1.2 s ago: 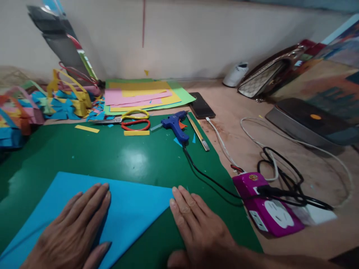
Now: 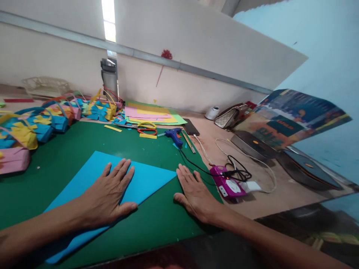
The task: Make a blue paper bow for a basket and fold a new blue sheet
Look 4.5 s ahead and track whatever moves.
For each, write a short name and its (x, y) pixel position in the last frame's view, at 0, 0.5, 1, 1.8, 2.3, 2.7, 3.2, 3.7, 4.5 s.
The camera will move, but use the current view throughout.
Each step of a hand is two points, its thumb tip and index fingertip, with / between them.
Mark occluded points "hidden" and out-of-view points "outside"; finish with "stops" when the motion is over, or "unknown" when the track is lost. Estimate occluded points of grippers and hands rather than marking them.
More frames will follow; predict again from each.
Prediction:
blue paper sheet: (109, 194) (117, 185) (123, 171) (119, 170) (117, 175) (118, 176) (117, 175) (119, 173) (120, 170)
left hand: (136, 204)/(135, 171) (144, 194)/(140, 163) (139, 172)/(142, 156) (135, 170)/(143, 156) (136, 172)/(143, 159) (139, 178)/(144, 159) (139, 176)/(148, 162) (139, 173)/(147, 161) (134, 171)/(147, 161)
right hand: (172, 193)/(174, 171) (142, 186)/(144, 163) (141, 195)/(141, 168) outside/(90, 215) (157, 188)/(158, 166) (156, 180)/(160, 161) (155, 166)/(159, 168) (140, 185)/(145, 190) (108, 210)/(114, 211)

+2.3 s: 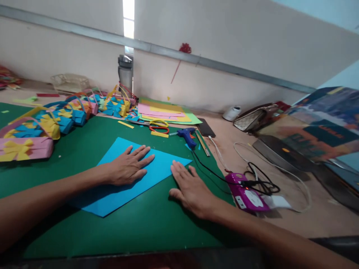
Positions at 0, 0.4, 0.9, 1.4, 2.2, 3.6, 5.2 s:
left hand: (146, 171)/(154, 158) (149, 177)/(155, 159) (148, 175)/(158, 162) (148, 172)/(157, 161) (143, 170)/(157, 161) (146, 169)/(158, 163) unknown
right hand: (166, 190)/(168, 167) (165, 181)/(170, 162) (165, 167)/(169, 169) (149, 185)/(154, 190) (116, 206)/(123, 208) (190, 163)/(193, 162) (138, 147)/(141, 142)

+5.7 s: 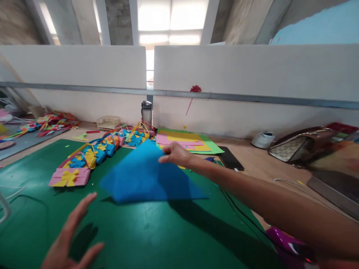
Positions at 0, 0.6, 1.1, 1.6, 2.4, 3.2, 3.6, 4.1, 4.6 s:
blue paper sheet: (149, 178) (178, 207) (219, 157) (212, 135) (207, 162) (176, 143) (166, 220) (165, 232) (166, 224)
right hand: (158, 162)/(167, 160) (226, 204)/(221, 204) (243, 161)/(248, 162) (245, 147)/(252, 152) (240, 167)/(245, 169) (224, 163)/(225, 163) (194, 223)/(189, 232) (199, 231)/(186, 231) (199, 237)/(189, 241)

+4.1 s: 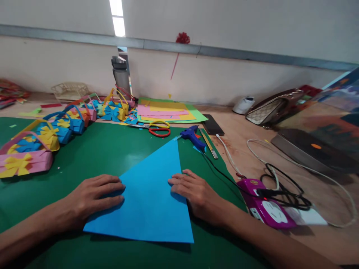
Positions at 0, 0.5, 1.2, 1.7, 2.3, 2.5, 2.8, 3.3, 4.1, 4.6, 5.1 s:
blue paper sheet: (150, 200) (150, 194) (150, 175) (151, 170) (151, 171) (149, 172) (148, 173) (148, 174) (151, 169) stops
left hand: (109, 214)/(124, 203) (100, 219)/(122, 199) (112, 181)/(102, 193) (118, 180)/(114, 169) (118, 178)/(112, 163) (118, 179)/(110, 163) (117, 178)/(112, 162) (114, 181)/(111, 161) (115, 179)/(110, 175) (116, 178)/(113, 171) (114, 177)/(104, 178)
right hand: (183, 193)/(171, 195) (183, 199)/(174, 204) (172, 179)/(179, 190) (174, 174)/(174, 160) (172, 180)/(175, 157) (174, 181)/(175, 158) (177, 182)/(176, 160) (178, 186)/(175, 163) (176, 179)/(174, 161) stops

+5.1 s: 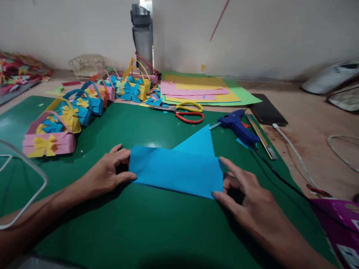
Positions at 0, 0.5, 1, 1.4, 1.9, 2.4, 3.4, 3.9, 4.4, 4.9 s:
left hand: (137, 171)/(126, 170) (136, 172)/(125, 171) (136, 176)/(122, 173) (138, 177)/(138, 152) (133, 174)/(159, 172) (138, 185)/(167, 187) (134, 184)/(159, 185) (105, 179)/(131, 179) (149, 201)/(158, 190) (166, 219)/(172, 194)
right hand: (217, 184)/(215, 157) (217, 185)/(214, 158) (219, 191)/(215, 158) (220, 190)/(218, 157) (208, 194)/(179, 183) (205, 198)/(172, 187) (211, 204)/(183, 190) (259, 213)/(218, 197) (218, 209)/(193, 197) (193, 202)/(175, 190)

